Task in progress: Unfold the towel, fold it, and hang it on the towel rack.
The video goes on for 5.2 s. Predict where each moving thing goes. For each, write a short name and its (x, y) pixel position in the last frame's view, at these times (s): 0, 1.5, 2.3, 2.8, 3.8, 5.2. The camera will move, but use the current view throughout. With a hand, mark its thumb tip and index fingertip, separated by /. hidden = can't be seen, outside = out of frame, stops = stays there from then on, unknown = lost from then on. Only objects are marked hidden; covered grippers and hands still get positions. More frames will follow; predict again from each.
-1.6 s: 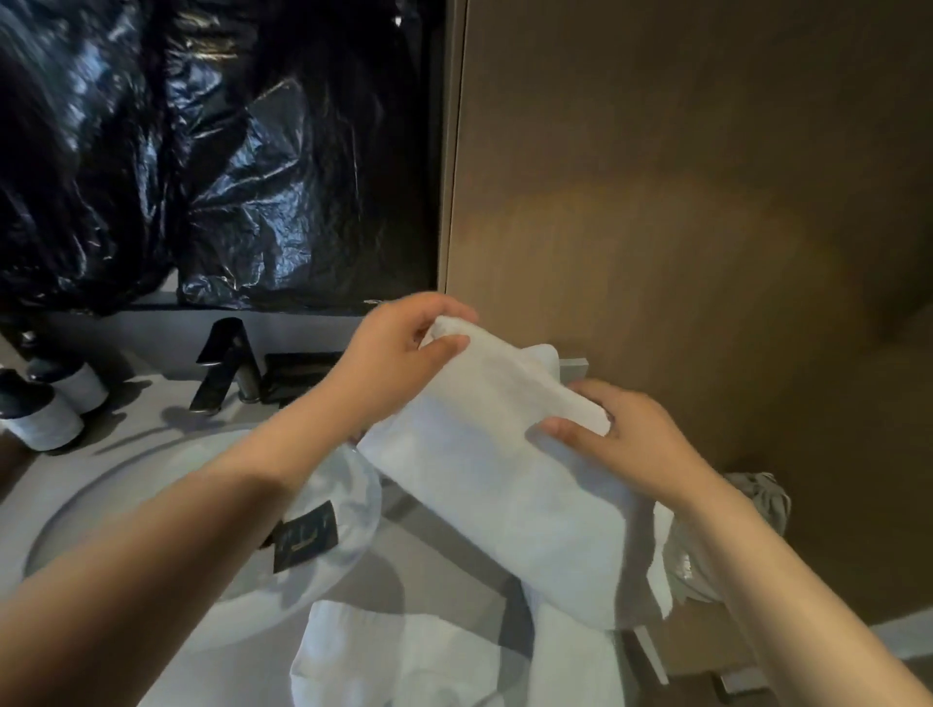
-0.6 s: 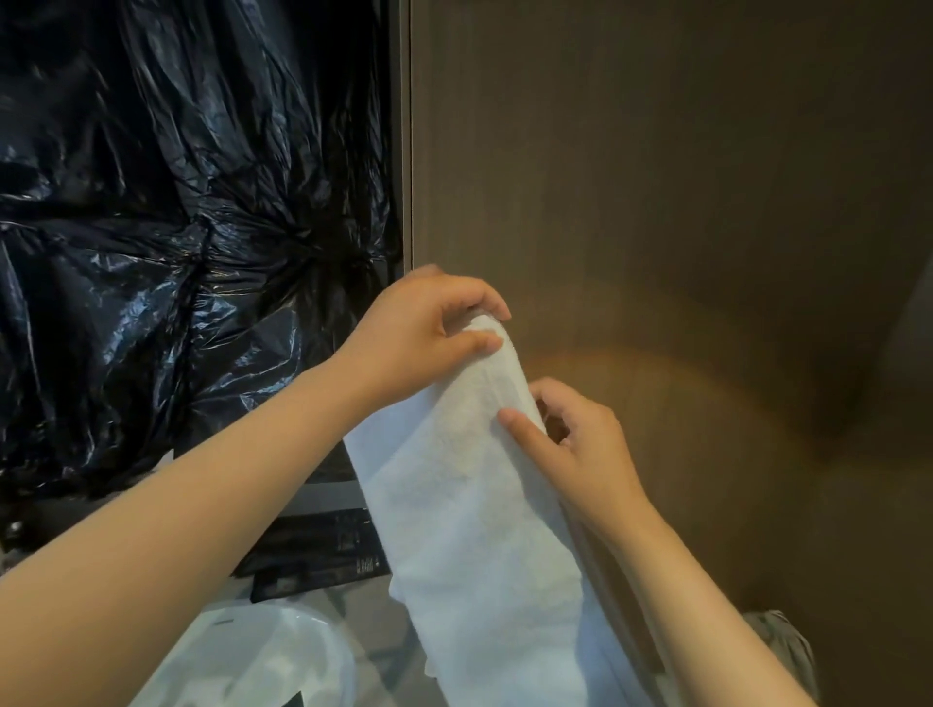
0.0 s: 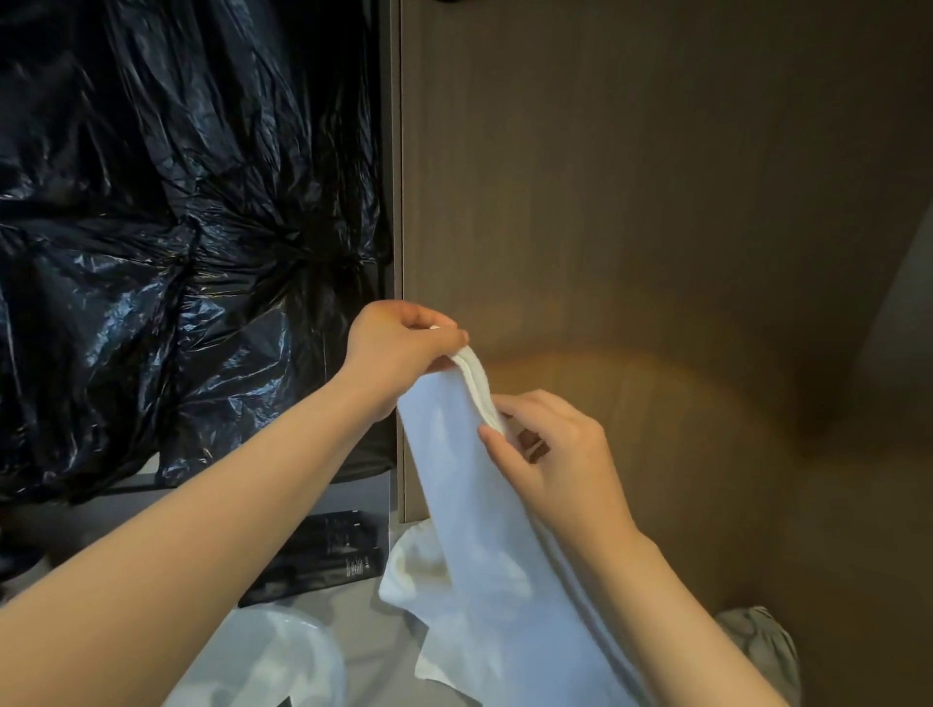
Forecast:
white folded hand towel: (503, 554) (560, 490) (464, 502) (567, 541) outside outside
left hand: (466, 335)/(456, 333) (528, 288)/(544, 258) (477, 279)/(479, 248) (501, 291)/(501, 258) outside outside
right hand: (483, 426)/(481, 404) (691, 394)/(702, 400) (648, 417)/(676, 426) (767, 361)/(782, 358) unknown

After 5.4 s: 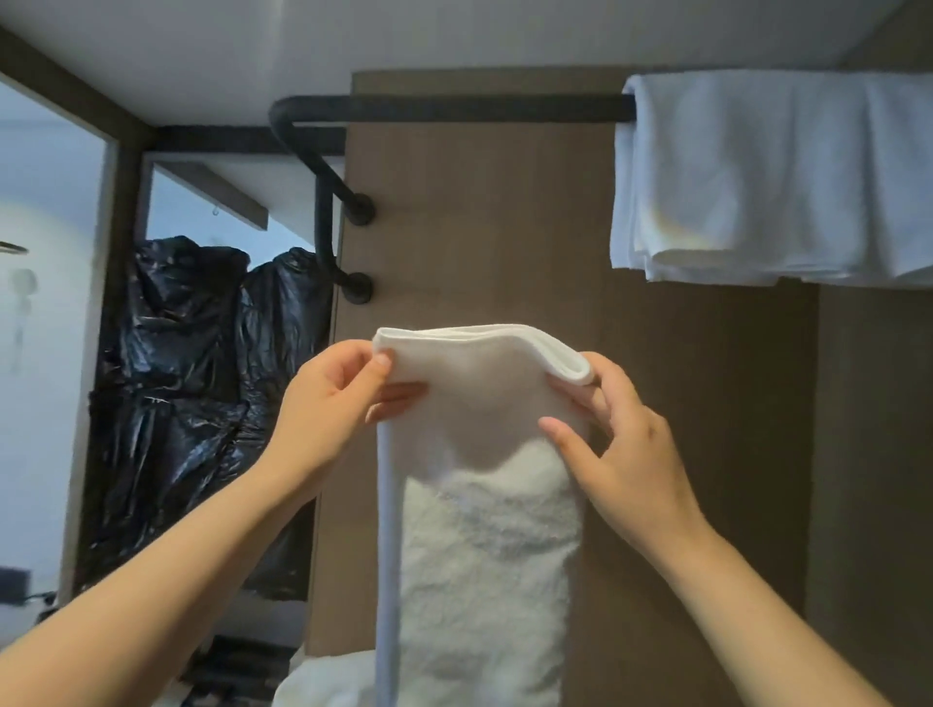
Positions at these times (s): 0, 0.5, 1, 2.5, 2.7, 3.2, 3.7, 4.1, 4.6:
white folded hand towel: (481, 525) (474, 367) (518, 266) (505, 268) (517, 260) (538, 219) (535, 211) (531, 202) (533, 182)
left hand: (386, 356)/(403, 360) (405, 191)/(408, 185) (455, 45)/(443, 61) (442, 102)/(450, 130) (445, 87)/(449, 108) (455, 52)/(441, 78) (462, 84)/(428, 112) (448, 103)/(441, 119) (447, 83)/(434, 113)
right hand: (541, 426)/(567, 358) (512, 264)/(556, 157) (551, 106)/(593, 21) (600, 131)/(618, 185) (607, 109)/(626, 156) (617, 53)/(633, 60) (626, 105)/(640, 139) (613, 100)/(617, 128) (604, 74)/(630, 99)

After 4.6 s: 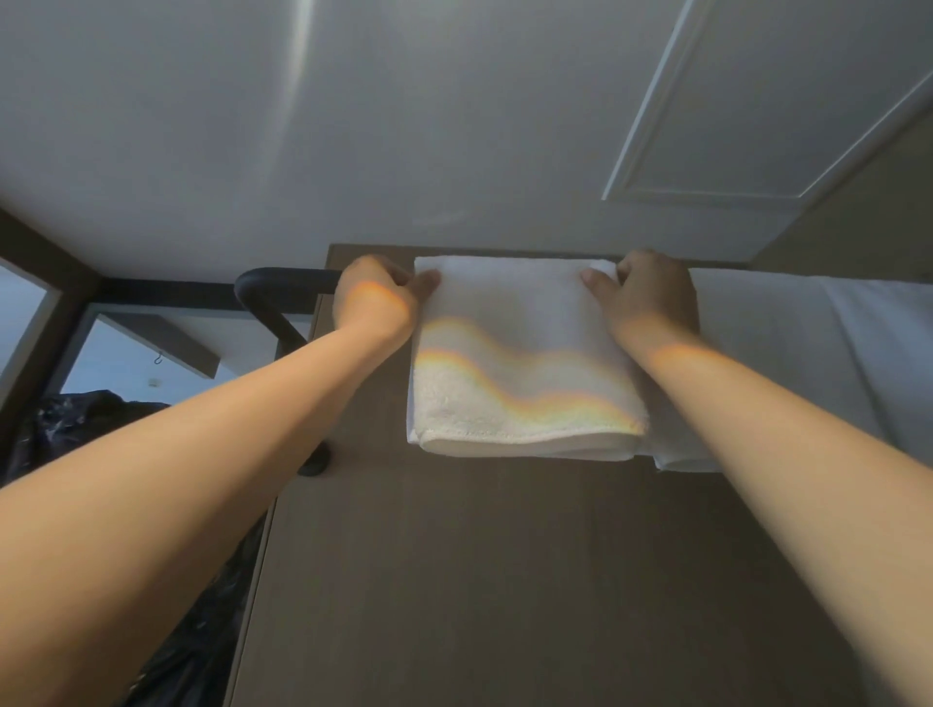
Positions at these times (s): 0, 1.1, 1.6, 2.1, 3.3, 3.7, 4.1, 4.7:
white folded hand towel: (522, 357) (510, 354) (510, 353) (500, 353) (494, 355) (511, 360) (513, 354) (520, 353)
left hand: (434, 264)/(417, 288) (450, 325)/(451, 356) (458, 387)/(447, 411) (442, 396)/(439, 410) (446, 337)/(432, 345) (468, 338)/(450, 346) (465, 347)/(458, 361) (473, 404)/(464, 397)
right hand: (587, 264)/(616, 286) (584, 297)/(591, 315) (577, 384)/(576, 406) (563, 405)/(580, 410) (468, 290)/(492, 269) (490, 288)/(519, 270) (508, 367)/(531, 308) (525, 435)/(538, 374)

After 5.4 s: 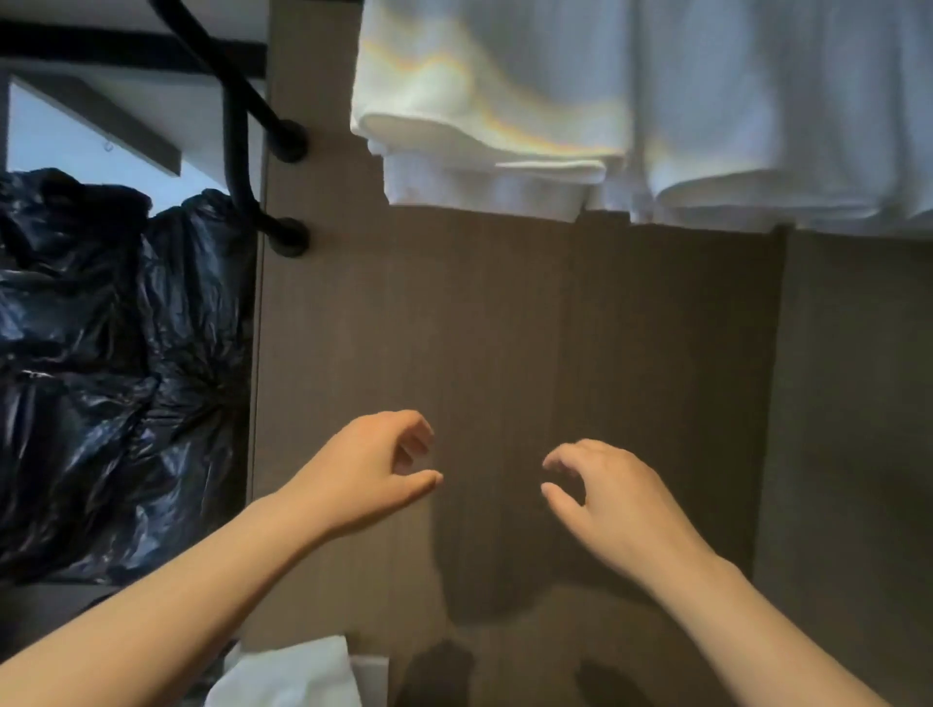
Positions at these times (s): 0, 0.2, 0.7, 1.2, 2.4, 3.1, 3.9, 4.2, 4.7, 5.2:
white crumpled towel: (289, 678) (289, 678) (289, 678) (289, 678) outside outside outside outside outside outside
left hand: (442, 473)/(433, 449) (459, 618)/(451, 579) outside outside outside outside outside outside outside outside
right hand: (541, 476)/(538, 456) (550, 613)/(545, 581) outside outside outside outside outside outside (220, 690)/outside (214, 583)/(177, 628)

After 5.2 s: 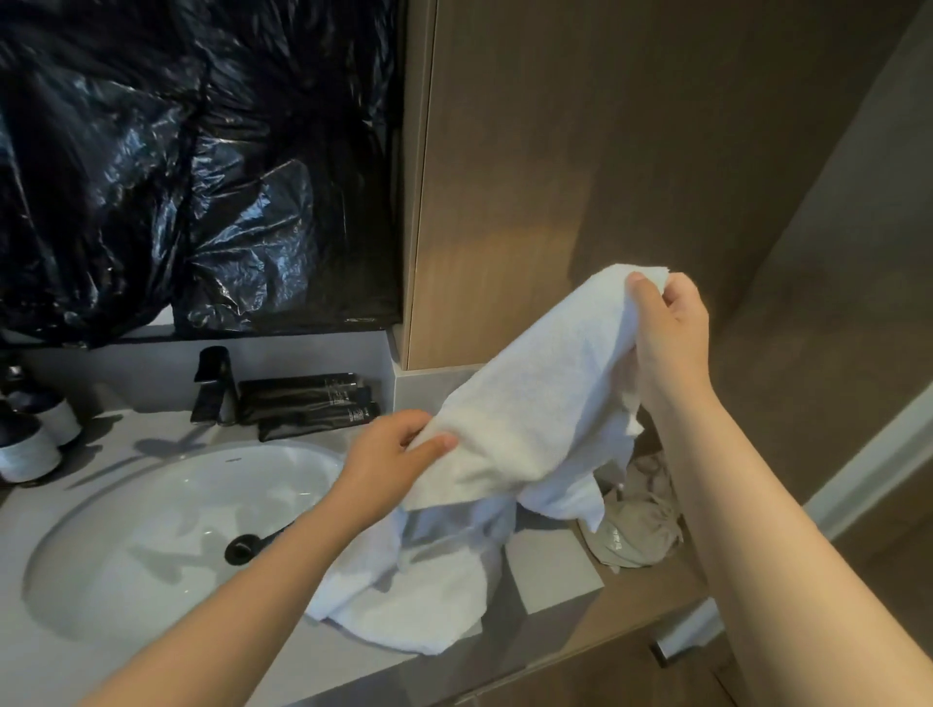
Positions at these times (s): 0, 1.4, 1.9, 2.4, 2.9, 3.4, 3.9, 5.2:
white crumpled towel: (532, 415) (477, 506) (452, 514) (452, 514) (452, 515) (420, 541) (432, 513) (481, 296)
left hand: (450, 436)/(427, 456) (436, 518)/(436, 497) (352, 571)/(356, 573) (376, 546)/(363, 512) (391, 508)/(393, 508) (354, 471)/(363, 473) (345, 358)/(352, 368) (506, 50)/(478, 80)
right hand: (636, 275)/(651, 304) (525, 557)/(519, 548) (481, 538)/(473, 523) (481, 551)/(472, 534) (493, 539)/(484, 522) (417, 471)/(416, 473) (520, 390)/(530, 407) (601, 23)/(607, 69)

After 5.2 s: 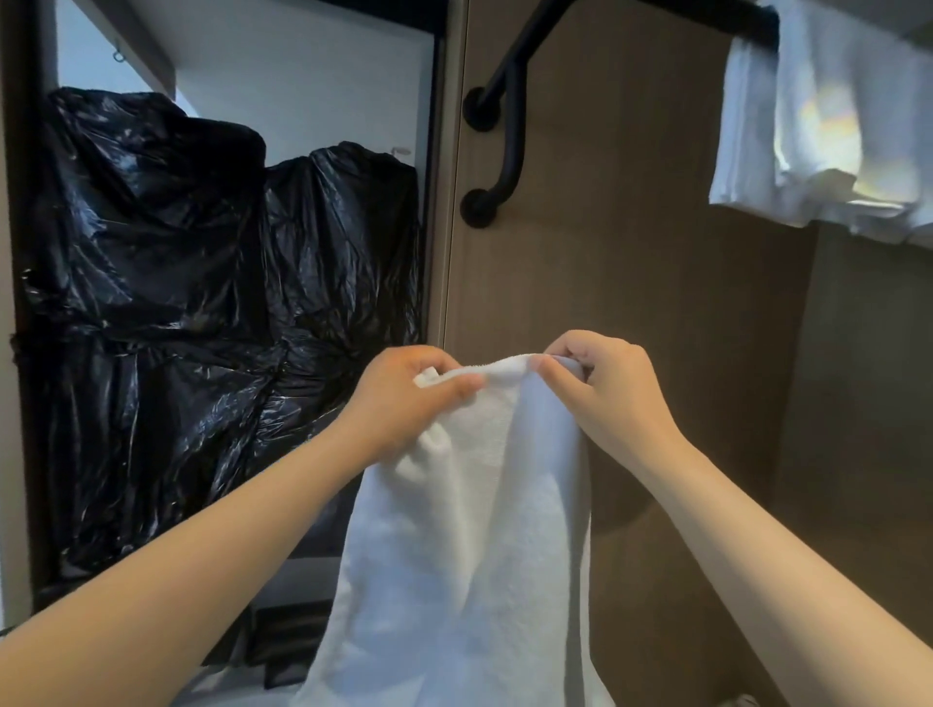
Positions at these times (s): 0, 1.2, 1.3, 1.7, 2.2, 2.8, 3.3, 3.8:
white crumpled towel: (474, 547) (485, 546) (493, 551) (482, 562) (465, 569) (443, 561) (451, 560) (457, 614)
left hand: (479, 377)/(462, 394) (401, 354)/(395, 351) (433, 355)/(433, 347) (492, 387)/(509, 401) (475, 392)/(470, 415) (425, 346)/(417, 358) (374, 346)/(370, 358) (401, 377)/(391, 395)
right hand: (539, 357)/(548, 381) (578, 364)/(573, 388) (557, 356)/(554, 379) (520, 362)/(514, 383) (523, 401)/(523, 417) (578, 460)/(571, 468) (644, 479)/(648, 506) (613, 448)/(606, 457)

